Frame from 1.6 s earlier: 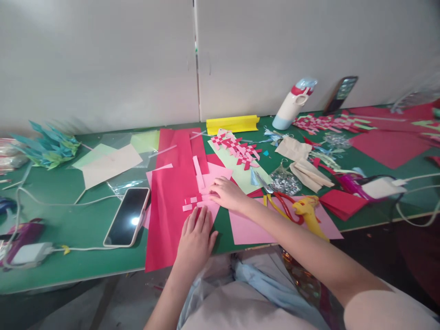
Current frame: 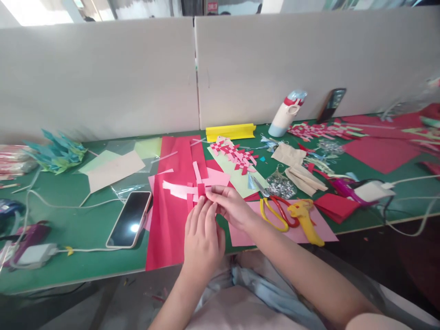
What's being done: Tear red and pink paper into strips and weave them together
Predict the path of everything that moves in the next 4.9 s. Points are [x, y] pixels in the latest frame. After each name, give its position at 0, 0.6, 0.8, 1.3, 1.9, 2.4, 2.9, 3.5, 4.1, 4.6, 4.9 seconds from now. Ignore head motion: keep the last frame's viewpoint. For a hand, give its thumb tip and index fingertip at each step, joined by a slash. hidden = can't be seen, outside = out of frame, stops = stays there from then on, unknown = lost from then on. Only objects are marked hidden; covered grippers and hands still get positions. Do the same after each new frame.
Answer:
woven red and pink paper strips: [199, 193] [205, 205] [207, 205] [204, 206] [206, 207] stops
left hand: [214, 226]/[218, 203] [197, 231]/[206, 222] [174, 222]/[179, 213] [183, 216]/[185, 202] [181, 214]/[182, 205] [212, 231]/[219, 222] [214, 233]/[218, 220] [209, 234]/[217, 223] [207, 234]/[216, 223] [204, 228]/[209, 213] [211, 233]/[219, 220]
right hand: [207, 194]/[206, 195] [209, 198]/[210, 203] [217, 199]/[214, 197] [205, 237]/[199, 226] [220, 212]/[215, 209] [218, 212]/[215, 206] [218, 211]/[216, 207] [211, 212]/[210, 211] [215, 210]/[215, 212] [211, 209]/[211, 208] [213, 207]/[210, 206]

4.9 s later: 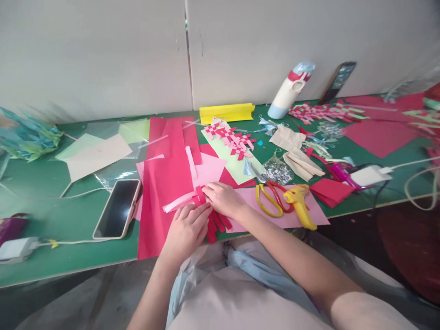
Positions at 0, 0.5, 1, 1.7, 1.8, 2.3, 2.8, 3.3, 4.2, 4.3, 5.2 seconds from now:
left hand: [204, 221]/[212, 208] [206, 220]/[211, 209] [206, 216]/[210, 207] [196, 188]/[198, 186] [195, 186]/[195, 190] [190, 192]/[188, 198] [189, 191]/[188, 193] [191, 192]/[191, 193] [193, 205]/[199, 203] [193, 204]/[199, 200] [190, 193]/[188, 201]
right hand: [206, 194]/[204, 194] [208, 190]/[202, 189] [207, 187]/[204, 187] [207, 191]/[203, 191] [207, 191]/[204, 193] [202, 199]/[202, 193] [202, 202]/[200, 193] [202, 202]/[202, 196] [203, 200]/[203, 198] [201, 201]/[202, 198] [196, 200]/[199, 196]

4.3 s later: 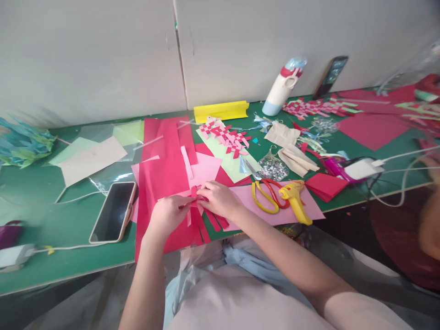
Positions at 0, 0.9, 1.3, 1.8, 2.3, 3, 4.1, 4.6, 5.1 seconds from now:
left hand: [189, 204]/[196, 200] [185, 193]/[184, 202] [187, 193]/[183, 206] [196, 208]/[198, 202] [195, 208]/[198, 199] [184, 207]/[183, 195] [171, 201]/[169, 191] [173, 210]/[171, 202] [182, 214]/[182, 206]
right hand: [198, 201]/[198, 198] [192, 200]/[195, 196] [202, 191]/[206, 197] [203, 188]/[205, 193] [203, 191]/[202, 195] [200, 200]/[199, 199] [202, 203]/[199, 198] stops

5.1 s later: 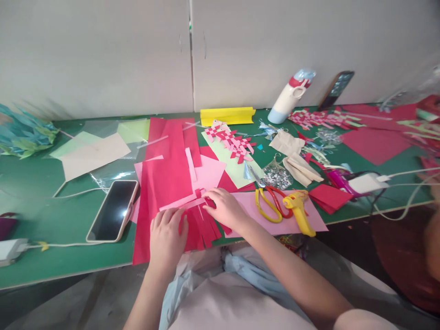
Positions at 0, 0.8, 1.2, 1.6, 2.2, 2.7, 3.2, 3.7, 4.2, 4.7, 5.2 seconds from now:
left hand: [185, 217]/[185, 209] [176, 213]/[175, 197] [178, 214]/[182, 205] [188, 214]/[193, 208] [180, 205]/[184, 198] [185, 223]/[188, 213] [195, 228]/[199, 217] [203, 231]/[205, 216] [201, 234]/[205, 217] [199, 230]/[203, 216] [192, 219]/[195, 203]
right hand: [205, 206]/[202, 199] [199, 203]/[197, 201] [202, 200]/[199, 201] [204, 201]/[200, 200] [209, 206]/[195, 202] [221, 204]/[208, 204] [220, 218]/[207, 214] [222, 208]/[209, 201] [218, 212]/[205, 203] [221, 209]/[208, 203] [219, 214]/[209, 204]

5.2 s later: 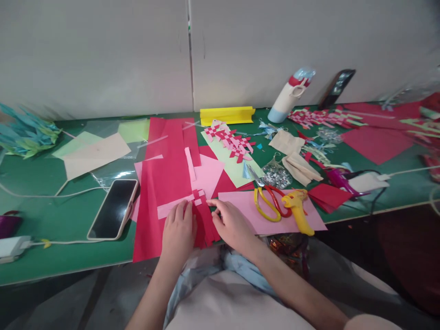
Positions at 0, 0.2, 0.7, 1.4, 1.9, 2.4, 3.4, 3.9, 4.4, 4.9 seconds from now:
woven red and pink paper strips: [197, 202] [197, 202] [195, 200] [177, 196] [186, 201] [190, 204] [195, 197] stops
left hand: [190, 218]/[194, 202] [190, 219]/[192, 202] [190, 212]/[192, 203] [166, 201]/[171, 204] [195, 211]/[192, 202] [198, 213]/[194, 206] [197, 222]/[198, 210] [196, 215]/[195, 203] [191, 211]/[191, 200] [190, 208]/[190, 198]
right hand: [217, 213]/[207, 203] [212, 208]/[205, 193] [208, 197]/[203, 186] [195, 193]/[192, 183] [198, 193]/[210, 197] [205, 201]/[221, 195] [199, 195]/[196, 189] [198, 198]/[194, 191] [198, 199]/[193, 193] [203, 196]/[197, 191]

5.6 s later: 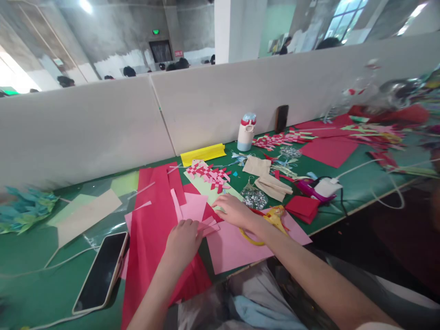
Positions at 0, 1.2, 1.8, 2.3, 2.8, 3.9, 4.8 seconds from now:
woven red and pink paper strips: [199, 231] [187, 241] [187, 241] [187, 241] [187, 241] [185, 240] [156, 250]
long pink paper strip: [177, 205] [180, 200] [151, 233] [191, 289] [188, 322] [186, 268] [162, 271]
left hand: [199, 229]/[199, 227] [179, 215]/[178, 216] [169, 231]/[167, 239] [162, 299]/[169, 301] outside [178, 245]/[180, 236] [159, 230]/[156, 244]
right hand: [216, 210]/[212, 208] [200, 212]/[195, 212] [178, 237]/[175, 227] [194, 295]/[196, 296] [197, 315]/[197, 314] [185, 271]/[194, 272] [165, 272]/[170, 270]

